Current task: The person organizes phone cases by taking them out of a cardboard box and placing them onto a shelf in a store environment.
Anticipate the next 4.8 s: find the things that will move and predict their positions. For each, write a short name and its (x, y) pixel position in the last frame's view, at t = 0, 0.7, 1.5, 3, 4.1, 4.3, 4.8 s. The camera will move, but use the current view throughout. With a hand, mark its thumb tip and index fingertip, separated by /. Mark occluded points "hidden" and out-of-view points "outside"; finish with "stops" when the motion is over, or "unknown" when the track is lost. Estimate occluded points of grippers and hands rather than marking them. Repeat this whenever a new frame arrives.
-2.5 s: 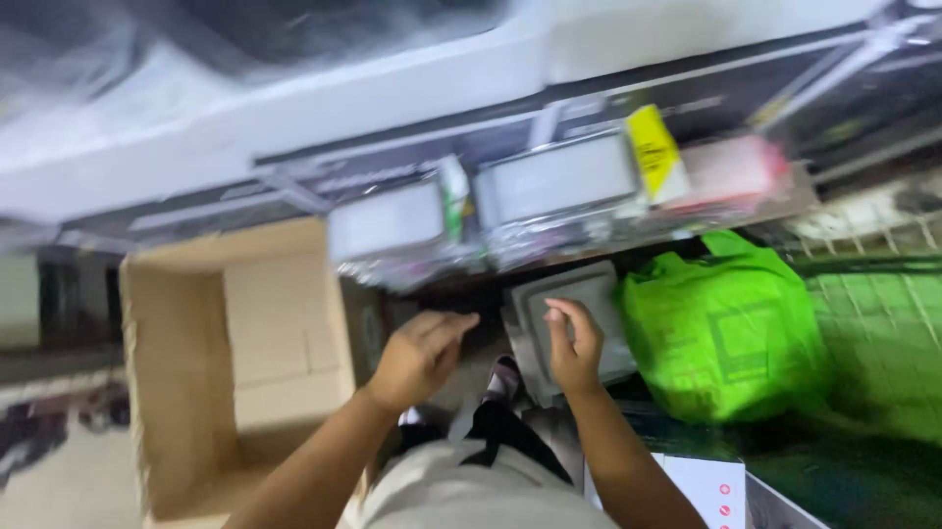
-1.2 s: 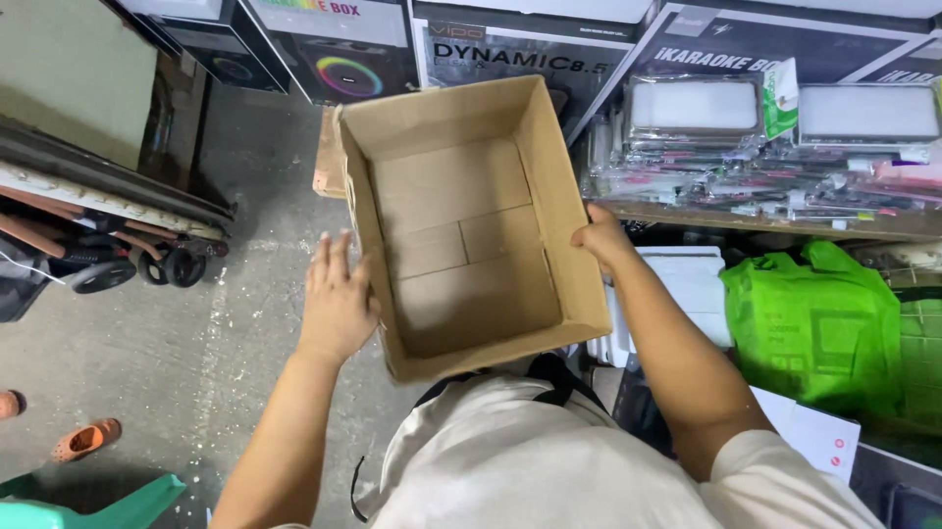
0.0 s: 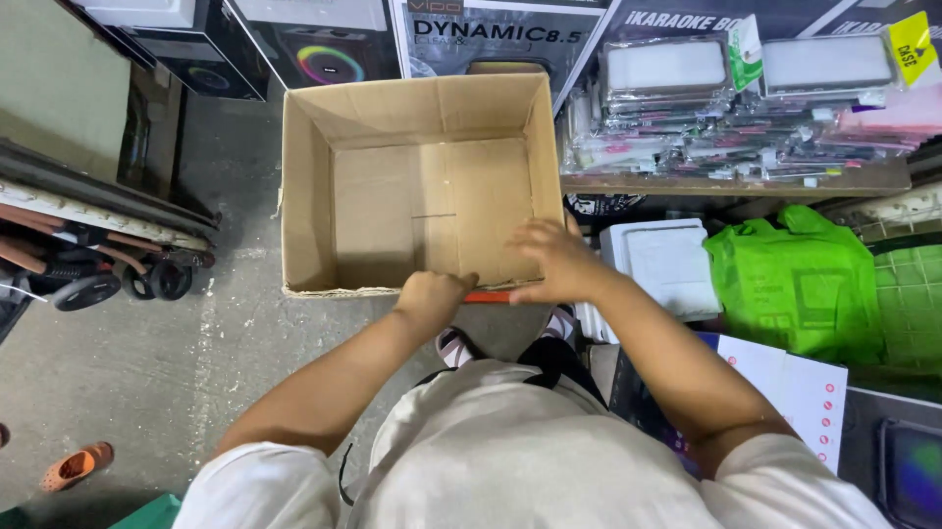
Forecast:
open cardboard box: (422, 191) (450, 194) (443, 180) (429, 171) stops
brown phone case in green-topped packet: (673, 68) (673, 68) (673, 68) (673, 68) (684, 61) (675, 61) (520, 108)
left hand: (451, 294)/(468, 280) (480, 301)/(487, 293) (433, 278)/(451, 273) (639, 110)/(657, 83) (621, 101)/(646, 75) (642, 140)/(652, 90) (515, 156)/(515, 133)
right hand: (515, 290)/(507, 247) (543, 301)/(538, 289) (534, 284)/(529, 271) (663, 150)/(658, 140) (690, 90)/(677, 90) (671, 92)/(663, 85) (574, 119)/(594, 73)

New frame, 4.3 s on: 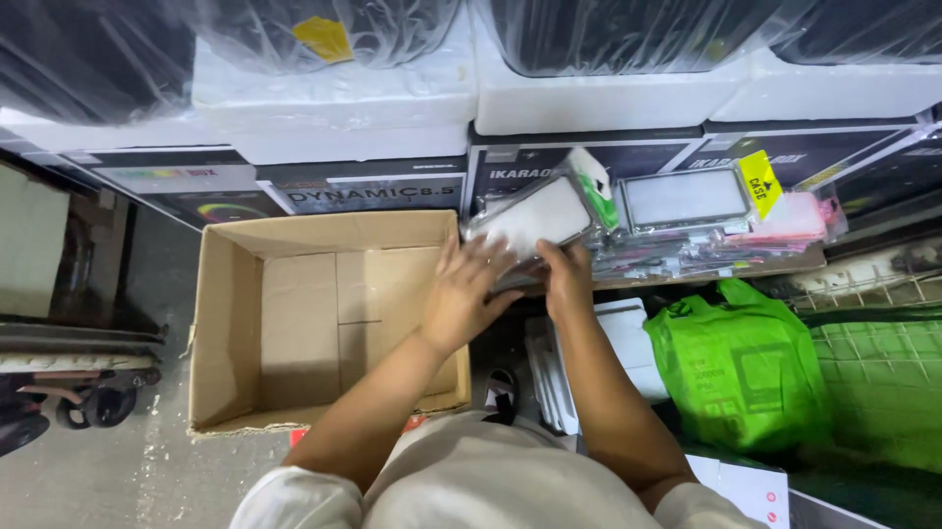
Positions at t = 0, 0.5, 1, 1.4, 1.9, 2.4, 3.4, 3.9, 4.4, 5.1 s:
brown phone case in green-topped packet: (536, 220) (402, 270) (387, 267) (392, 269) (406, 261) (406, 260) (405, 272) (401, 273) (390, 269) (410, 280)
left hand: (512, 295)/(510, 255) (403, 311)/(403, 288) (391, 306)/(389, 284) (392, 309)/(391, 285) (407, 337)/(395, 329) (389, 320)/(368, 312) (403, 327)/(399, 312) (399, 329)/(395, 309) (398, 325)/(381, 296) (388, 327)/(381, 296)
right hand: (544, 239)/(540, 230) (453, 275)/(468, 233) (443, 313)/(444, 304) (439, 316)/(446, 311) (453, 306)/(457, 303) (444, 309)/(451, 306) (446, 313)/(457, 301) (432, 320)/(450, 298) (435, 313)/(441, 293) (432, 307)/(457, 252)

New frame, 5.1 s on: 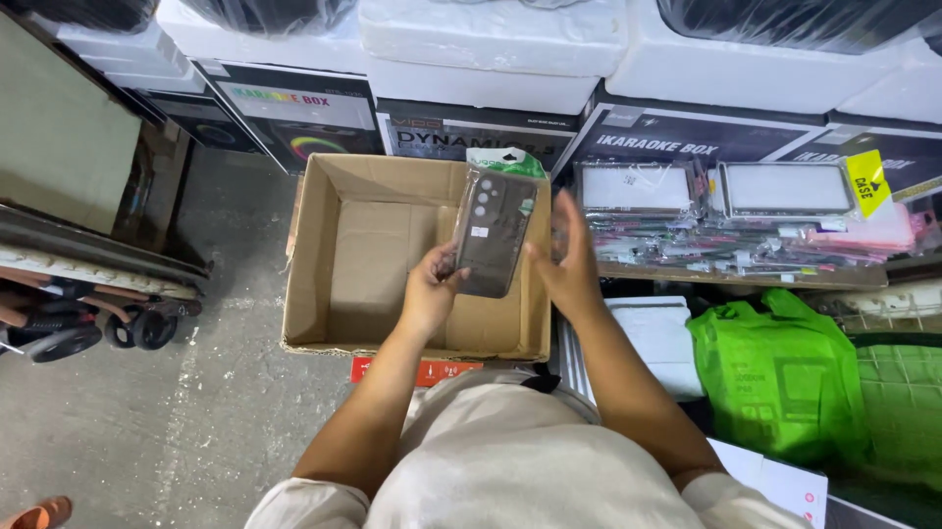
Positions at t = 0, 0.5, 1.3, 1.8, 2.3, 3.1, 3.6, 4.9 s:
brown phone case in green-topped packet: (495, 228) (497, 244) (448, 265) (418, 273) (399, 254) (374, 247) (369, 244) (419, 283)
left hand: (466, 271)/(461, 240) (448, 263)/(423, 233) (423, 231)/(418, 204) (380, 234)/(381, 226) (396, 295)/(371, 257) (396, 302)/(387, 276) (377, 295)/(375, 273) (376, 227)/(376, 237)
right hand: (528, 251)/(559, 199) (538, 220)/(541, 198) (464, 234)/(467, 217) (432, 254)/(436, 250) (409, 235)/(412, 235) (385, 252)/(379, 240) (382, 253)/(386, 240) (428, 303)/(430, 300)

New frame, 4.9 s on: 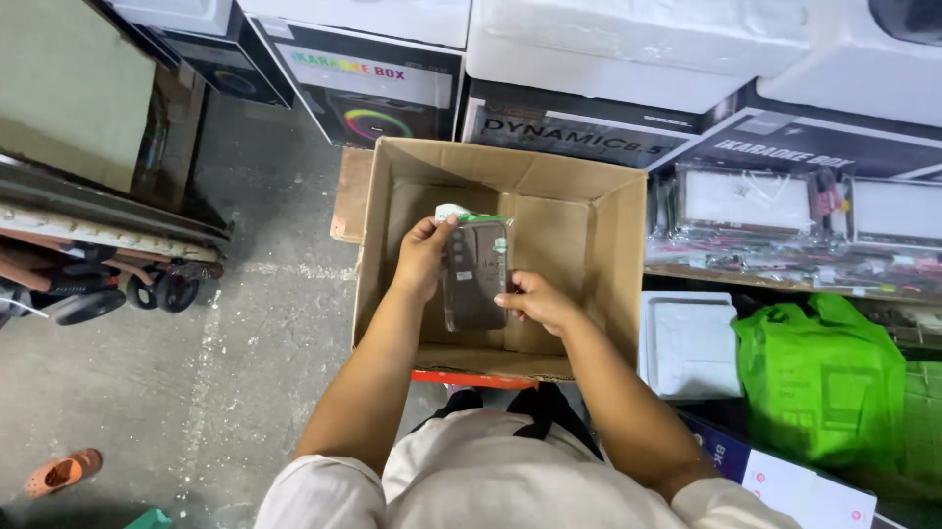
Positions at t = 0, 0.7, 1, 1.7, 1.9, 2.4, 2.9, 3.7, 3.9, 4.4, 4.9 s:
brown phone case in green-topped packet: (477, 272) (496, 281) (475, 232) (421, 185) stops
black patterned phone case in packet with red NEW label: (746, 201) (746, 201) (746, 201) (746, 201) (746, 201) (746, 201) (746, 201) (746, 201) (746, 201) (746, 201) (773, 193)
left hand: (452, 217)/(450, 227) (487, 236)/(490, 234) (455, 228)/(444, 200) (439, 220)/(421, 174) (443, 224)/(420, 180) (563, 277)/(564, 260) (617, 350)/(606, 300) (623, 344)/(610, 281) (622, 347)/(609, 277) (703, 246)/(726, 197) (707, 204)/(736, 191)
right hand: (494, 299)/(495, 295) (519, 268)/(525, 251) (493, 228)/(498, 217) (442, 179)/(451, 168) (457, 195)/(469, 173) (572, 271)/(573, 253) (614, 292)/(628, 295) (611, 288)/(627, 293) (618, 288)/(631, 292) (708, 244)/(704, 242) (714, 246)/(714, 238)

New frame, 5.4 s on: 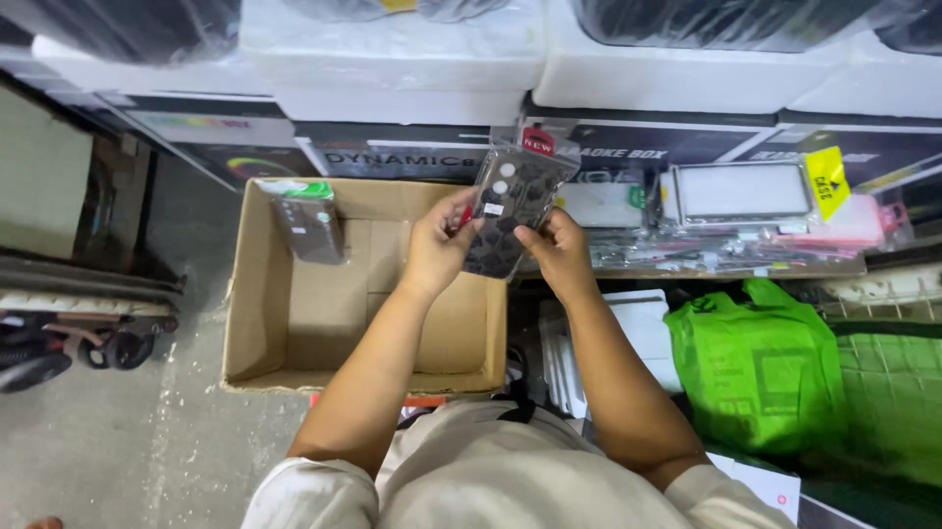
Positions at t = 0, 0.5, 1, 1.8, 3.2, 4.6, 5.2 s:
black patterned phone case in packet with red NEW label: (509, 209) (386, 256) (305, 245) (296, 242) (301, 223) stops
teal phone case in clear packet: hidden (579, 209) (579, 209) (579, 209) (579, 209) (584, 191) (528, 209)
left hand: (481, 222)/(478, 191) (368, 264)/(360, 243) (329, 276)/(301, 260) (337, 271)/(307, 263) (542, 249)/(553, 213) (550, 214)/(571, 183) (503, 232)/(500, 213)
right hand: (519, 228)/(522, 213) (415, 250)/(414, 220) (315, 241)/(321, 210) (303, 216)/(298, 193) (568, 251)/(574, 242) (589, 237)/(593, 220) (579, 214)/(577, 200)

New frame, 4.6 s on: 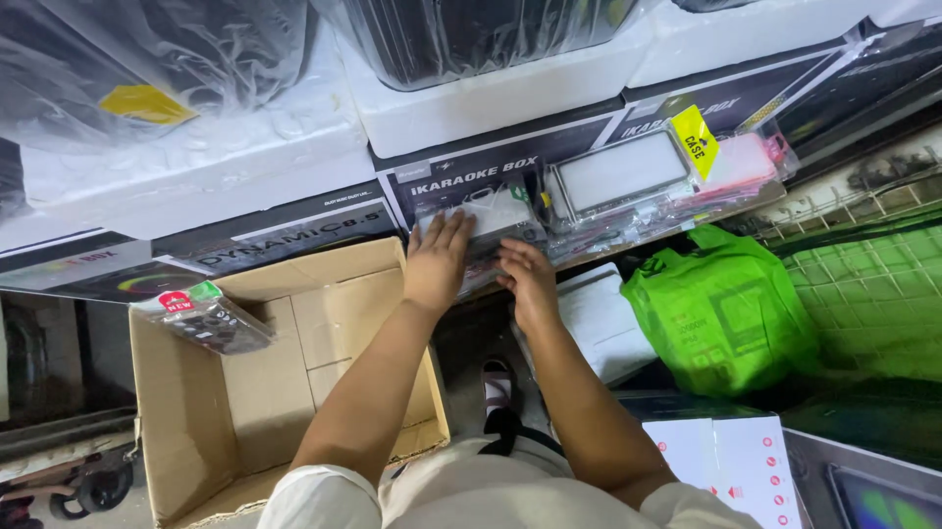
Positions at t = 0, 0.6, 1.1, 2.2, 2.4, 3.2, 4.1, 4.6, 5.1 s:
teal phone case in clear packet: (486, 220) (430, 257) (351, 348) (305, 379) (310, 372) (274, 378) (305, 387) (289, 376) (277, 367)
left hand: (460, 252)/(469, 218) (412, 287)/(405, 269) (360, 363)/(339, 327) (281, 395)/(287, 369) (284, 387)/(292, 365) (275, 396)/(278, 372) (287, 404)/(295, 388) (271, 386)/(269, 375) (271, 382)/(263, 367)
right hand: (507, 260)/(507, 242) (479, 248)/(477, 234) (368, 323)/(369, 286) (259, 332)/(259, 317) (243, 336)/(248, 326) (278, 355)/(275, 344) (263, 340)/(268, 323) (284, 316)/(301, 313) (286, 348)/(277, 328)

